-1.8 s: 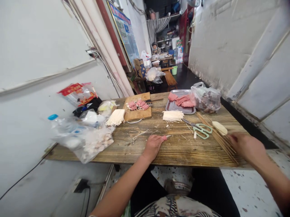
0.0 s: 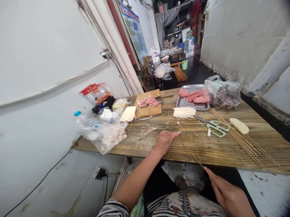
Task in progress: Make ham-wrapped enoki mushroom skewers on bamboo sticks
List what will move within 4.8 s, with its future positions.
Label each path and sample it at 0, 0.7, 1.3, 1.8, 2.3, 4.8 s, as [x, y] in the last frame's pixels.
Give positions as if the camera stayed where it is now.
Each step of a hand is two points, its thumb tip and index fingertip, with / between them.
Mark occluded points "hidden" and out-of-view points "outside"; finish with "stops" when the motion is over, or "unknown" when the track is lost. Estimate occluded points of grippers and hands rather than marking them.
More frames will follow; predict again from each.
bamboo skewer: [191, 153] [190, 152] [188, 149] [185, 145] [187, 142] [196, 134]
ham-wrapped enoki roll: [175, 135] [175, 135] [175, 134] [175, 134] [175, 134] [190, 130]
left hand: [175, 136]/[178, 136] [175, 136]/[178, 135] [176, 136]/[179, 135] [176, 136]/[178, 135] [175, 136]/[178, 134] [149, 133]/[150, 129]
right hand: [213, 181]/[203, 167] [210, 179]/[199, 165] [206, 171]/[197, 160] [196, 155]/[189, 147] [196, 149]/[195, 152] [175, 104]/[176, 107]

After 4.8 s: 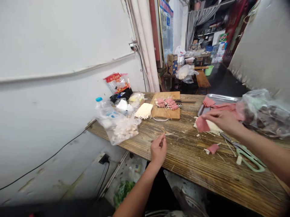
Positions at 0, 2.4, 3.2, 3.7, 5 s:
pink ham slice: [202, 124] [185, 151] stops
small bunch of enoki mushrooms: hidden hidden [207, 120] [230, 132] [202, 139]
left hand: [164, 139]/[166, 134] [164, 141]/[168, 138] [164, 141]/[168, 138] [196, 134]/[199, 132] [201, 147]/[201, 153]
right hand: [203, 115]/[201, 118] [198, 124]/[199, 125] [206, 118]/[206, 121] [239, 117]/[234, 119] [207, 147]/[206, 150]

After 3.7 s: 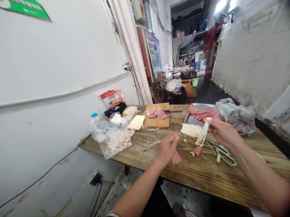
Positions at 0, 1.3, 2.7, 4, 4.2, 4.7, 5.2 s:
pink ham slice: [176, 158] [176, 158] [176, 158] [172, 151] stops
small bunch of enoki mushrooms: [203, 133] [185, 142] [173, 148] hidden hidden hidden hidden
left hand: [178, 138]/[181, 135] [184, 149]/[185, 155] [174, 150]/[174, 150] [175, 164]/[177, 162] [176, 164]/[177, 161] [174, 159]/[176, 158] [173, 157]/[175, 155]
right hand: [206, 120]/[204, 122] [190, 148]/[190, 152] [172, 150]/[173, 152] unknown

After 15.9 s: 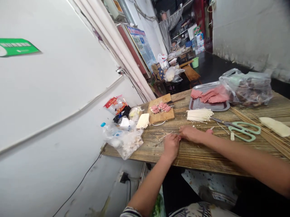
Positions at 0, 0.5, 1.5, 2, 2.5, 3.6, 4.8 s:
bamboo skewer: hidden hidden [218, 146] [212, 145] [212, 145] [210, 145] [203, 141]
ham-wrapped enoki roll: [209, 131] [208, 135] [206, 143] [202, 142] [201, 142] [200, 142] [194, 139]
pink ham slice: [178, 136] [180, 135] [187, 132] stops
small bunch of enoki mushrooms: [182, 133] [182, 133] [190, 129] stops
left hand: [181, 138]/[181, 139] [181, 136]/[183, 135] [189, 132]/[190, 136] stops
right hand: [180, 138]/[184, 140] [194, 132]/[193, 133] [234, 154]/[225, 153] [225, 152]/[219, 153] [224, 152]/[219, 154] [224, 151]/[218, 154] [214, 147]/[212, 151]

